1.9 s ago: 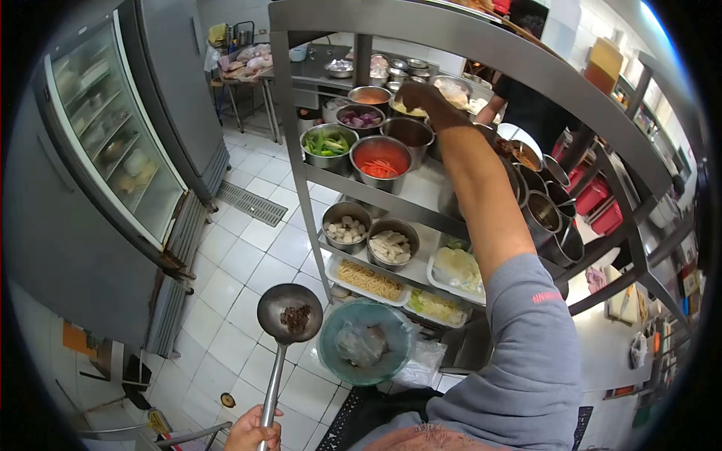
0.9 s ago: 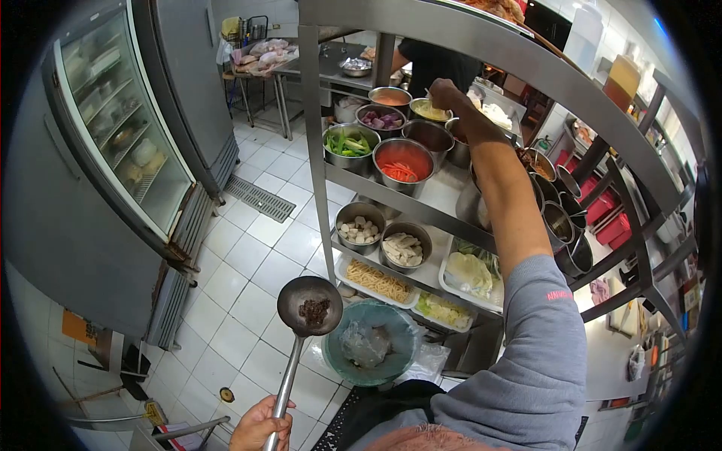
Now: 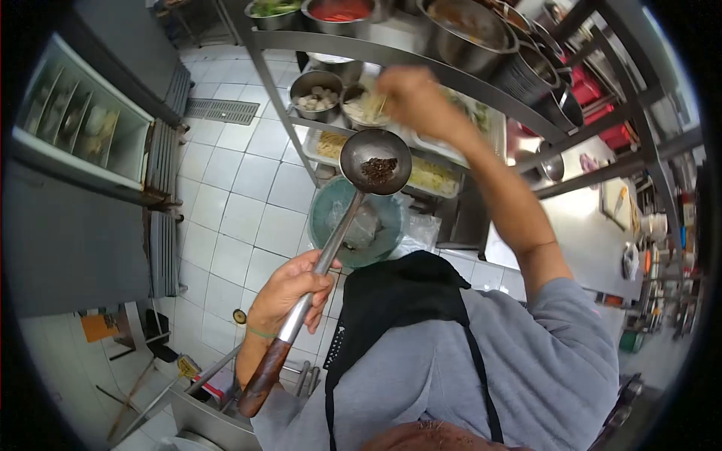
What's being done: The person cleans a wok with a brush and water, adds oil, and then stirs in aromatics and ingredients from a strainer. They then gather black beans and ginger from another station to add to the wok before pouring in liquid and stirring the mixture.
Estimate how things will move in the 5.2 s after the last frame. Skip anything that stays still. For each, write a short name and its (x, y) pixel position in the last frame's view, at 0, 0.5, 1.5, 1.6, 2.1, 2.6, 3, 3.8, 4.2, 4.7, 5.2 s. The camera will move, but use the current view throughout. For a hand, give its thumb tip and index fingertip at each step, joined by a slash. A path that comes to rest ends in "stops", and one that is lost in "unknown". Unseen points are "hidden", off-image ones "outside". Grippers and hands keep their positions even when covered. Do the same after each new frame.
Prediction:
long steel ladle with wooden grip: (337, 237) (457, 278) (599, 310) (600, 309) (607, 334) (608, 357) (619, 370) (599, 424) (601, 431) (613, 415) (632, 336)
pinch of pale yellow ginger strips: (373, 104) (507, 229) (611, 311) (612, 310) (616, 331) (616, 354) (623, 369) (598, 434) (595, 429) (595, 429) hidden
left hand: (327, 279)/(342, 266) (423, 352)/(430, 327) (594, 313)/(592, 313) (595, 314)/(592, 313) (600, 338)/(595, 338) (597, 318)/(593, 317) (606, 310)/(603, 308) (630, 322)/(627, 321) (631, 325)/(628, 324) (636, 319)/(634, 318) (639, 311)/(637, 309)
right hand: (387, 100)/(376, 88) (509, 242)/(513, 237) (593, 327)/(586, 319) (596, 323)/(590, 318) (604, 336)/(602, 333) (605, 357)/(601, 355) (615, 371)/(613, 370) (597, 416)/(595, 420) (597, 421)/(597, 426) (611, 408)/(608, 410) (631, 348)/(629, 347)

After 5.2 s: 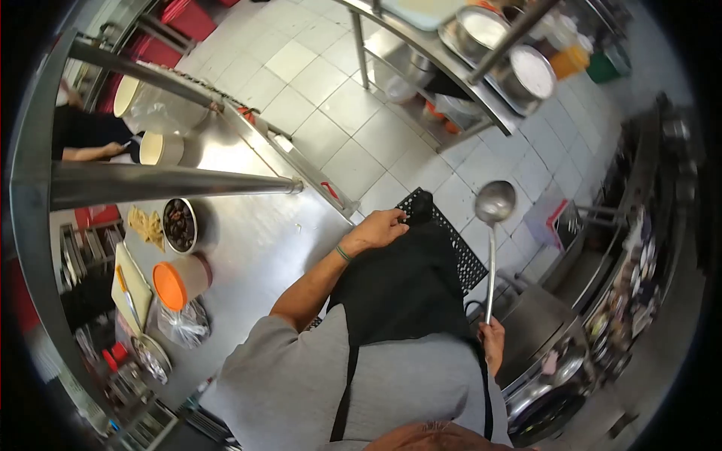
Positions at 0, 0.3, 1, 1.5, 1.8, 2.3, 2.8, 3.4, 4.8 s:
long steel ladle with wooden grip: (492, 259) (440, 158) (290, 60) (213, 56) (182, 54) (149, 80) (135, 106) (117, 144) (109, 172)
left hand: (406, 228)/(403, 216) (363, 166)/(356, 161) (279, 110)/(282, 120) (251, 98)/(259, 99) (273, 75)/(283, 76) (222, 77)/(228, 73) (199, 89)/(203, 87) (200, 60)/(203, 60) (126, 129)/(131, 129)
right hand: (482, 324)/(479, 316) (479, 199)/(474, 199) (320, 64)/(321, 65) (237, 41)/(237, 46) (202, 34)/(202, 40) (162, 53)/(163, 56) (143, 75)/(143, 82) (117, 119)/(119, 123) (101, 167)/(105, 168)

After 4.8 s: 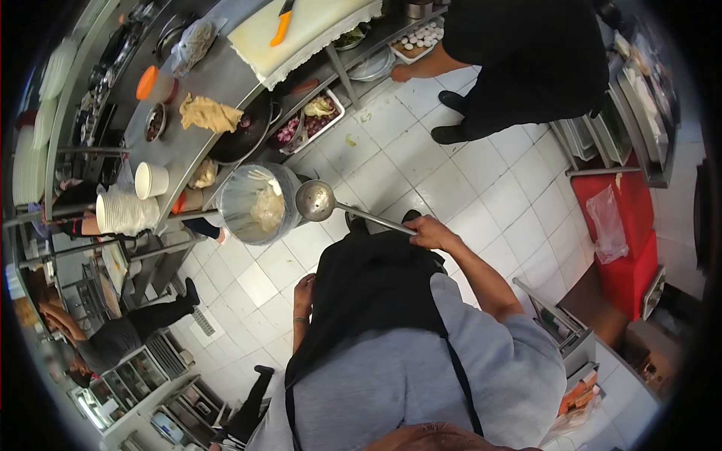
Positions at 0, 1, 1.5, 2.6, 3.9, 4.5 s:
long steel ladle with wooden grip: (363, 214) (358, 206) (351, 206) (328, 198) (198, 285) (182, 217)
left hand: (313, 277)/(316, 274) (309, 239)/(311, 235) (314, 250)/(316, 245) (347, 230)/(354, 230) (216, 303)/(217, 297) (202, 246)/(202, 239)
right hand: (415, 241)/(404, 232) (395, 244)/(396, 234) (393, 245)/(390, 235) (386, 240)/(375, 227) (452, 241)/(450, 242) (432, 231)/(438, 233)

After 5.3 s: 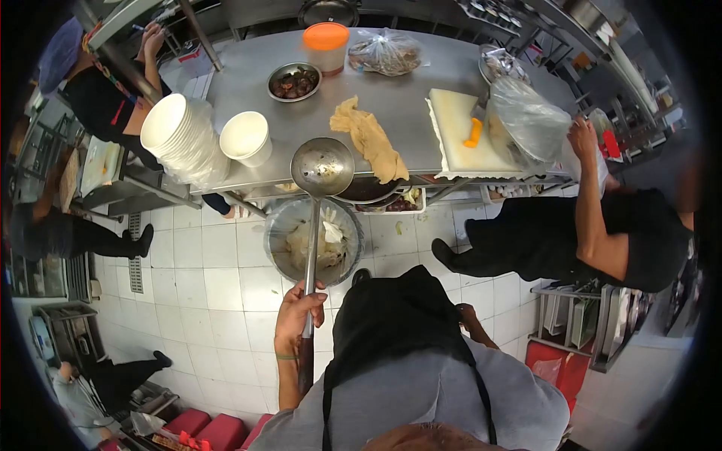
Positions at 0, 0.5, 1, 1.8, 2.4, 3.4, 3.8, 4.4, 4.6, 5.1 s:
long steel ladle with wooden grip: (312, 242) (302, 241) (323, 212) (325, 172) (323, 187) (322, 224) (318, 207) (336, 187) (338, 178) (332, 192)
knotted clear plastic bag of brown food: (386, 53) (386, 53) (384, 56) (389, 67) (386, 67) (384, 65) (385, 64) (389, 65) (388, 67) (381, 71)
left hand: (323, 296)/(322, 288) (316, 300)/(314, 291) (352, 278)/(346, 272) (360, 223)/(352, 222) (360, 238)/(352, 237) (356, 279)/(348, 273) (354, 264)/(346, 261) (366, 239)/(359, 238) (370, 231)/(363, 231) (361, 247)/(352, 246)
right hand: (452, 310)/(452, 308) (439, 281)/(440, 278) (380, 58)/(391, 45) (403, 80)/(400, 65) (386, 74)/(383, 71) (408, 79)/(411, 63) (407, 72)/(411, 63) (391, 101)/(392, 84) (414, 81)/(421, 75) (409, 70)/(408, 73)

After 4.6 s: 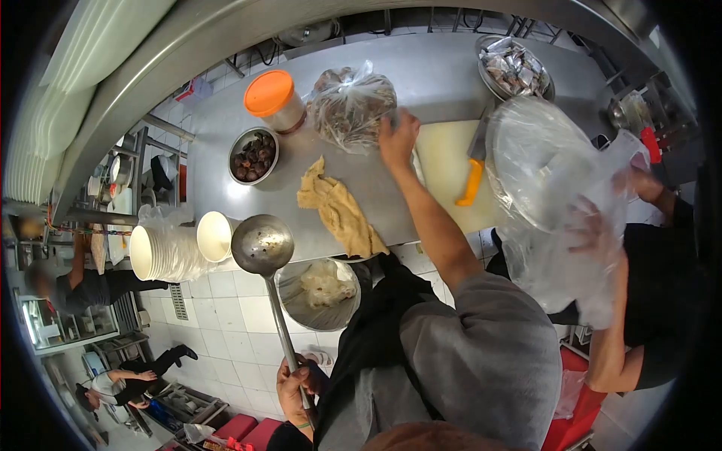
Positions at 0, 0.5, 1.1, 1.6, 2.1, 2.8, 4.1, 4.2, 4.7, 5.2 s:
long steel ladle with wooden grip: (278, 313) (277, 323) (272, 319) (270, 295) (280, 294) (306, 290) (312, 250) (313, 250) (321, 244) (373, 223)
left hand: (304, 368)/(303, 362) (301, 374)/(298, 368) (291, 373)/(288, 364) (283, 351)/(282, 340) (299, 345)/(297, 334) (321, 327)/(321, 317) (315, 307)/(314, 295) (317, 306)/(317, 295) (323, 307)/(326, 293) (362, 297)/(366, 281)
right hand: (383, 125)/(392, 113) (379, 106)/(380, 107) (364, 296)/(364, 284) (393, 323)/(396, 308) (420, 317)/(419, 303) (426, 306)/(425, 293) (422, 284)/(426, 281) (423, 284)/(426, 280) (427, 280)/(429, 272) (425, 293)/(417, 283)

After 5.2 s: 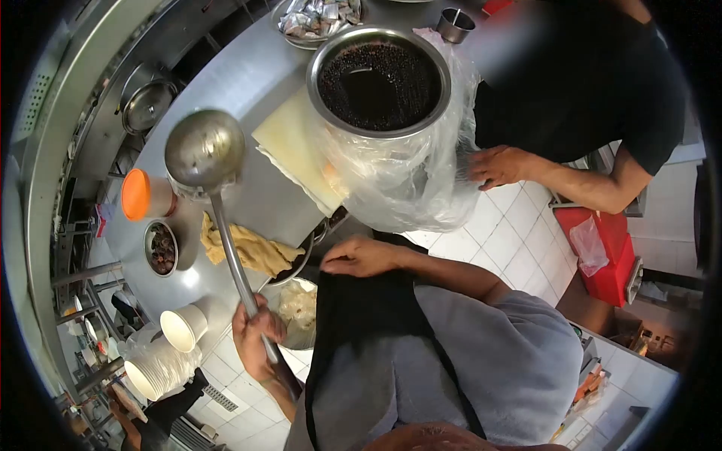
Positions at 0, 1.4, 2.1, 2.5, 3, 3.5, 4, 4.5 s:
long steel ladle with wooden grip: (230, 250) (402, 152) (419, 141) (412, 152) (424, 140) (428, 117) (437, 125) (319, 349)
small portion of black beans: hidden (346, 92) (358, 82) (348, 97) (357, 79) (365, 59) (363, 68) hidden
left hand: (261, 314)/(261, 297) (329, 112)/(313, 100) (329, 112)/(314, 100) (328, 112)/(313, 100) (327, 113)/(310, 102) (282, 249)/(269, 238) (305, 334)/(297, 323) (365, 426)/(356, 421)
right hand: (330, 271)/(323, 266) (417, 205)/(419, 181) (438, 199)/(441, 174) (438, 212)/(438, 185) (450, 197)/(439, 176) (455, 171)/(446, 150) (465, 172)/(451, 153) (378, 360)/(371, 347)

